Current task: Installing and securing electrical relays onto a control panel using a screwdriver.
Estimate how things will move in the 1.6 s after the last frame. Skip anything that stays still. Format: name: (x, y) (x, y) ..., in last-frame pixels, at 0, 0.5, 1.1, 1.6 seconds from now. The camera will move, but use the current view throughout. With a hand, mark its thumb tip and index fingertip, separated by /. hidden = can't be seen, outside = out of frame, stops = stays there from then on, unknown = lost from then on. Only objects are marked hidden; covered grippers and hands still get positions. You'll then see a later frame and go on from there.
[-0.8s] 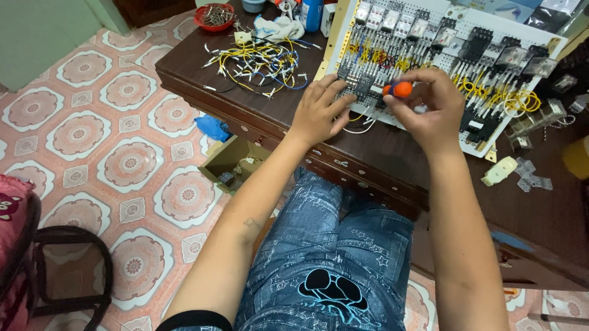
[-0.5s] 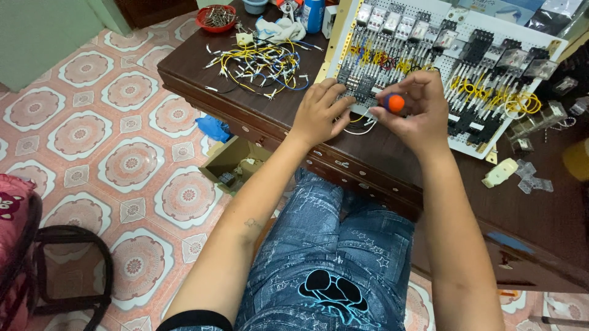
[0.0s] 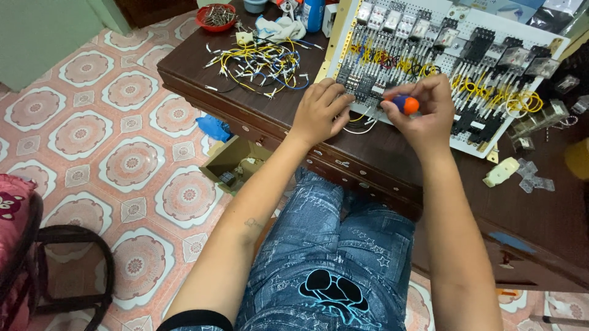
orange and blue screwdriver: (402, 104) (402, 96) (410, 91) (397, 95)
right hand: (383, 101)/(413, 94) (394, 100)/(414, 79) (405, 97)/(427, 73) (390, 102)/(406, 74)

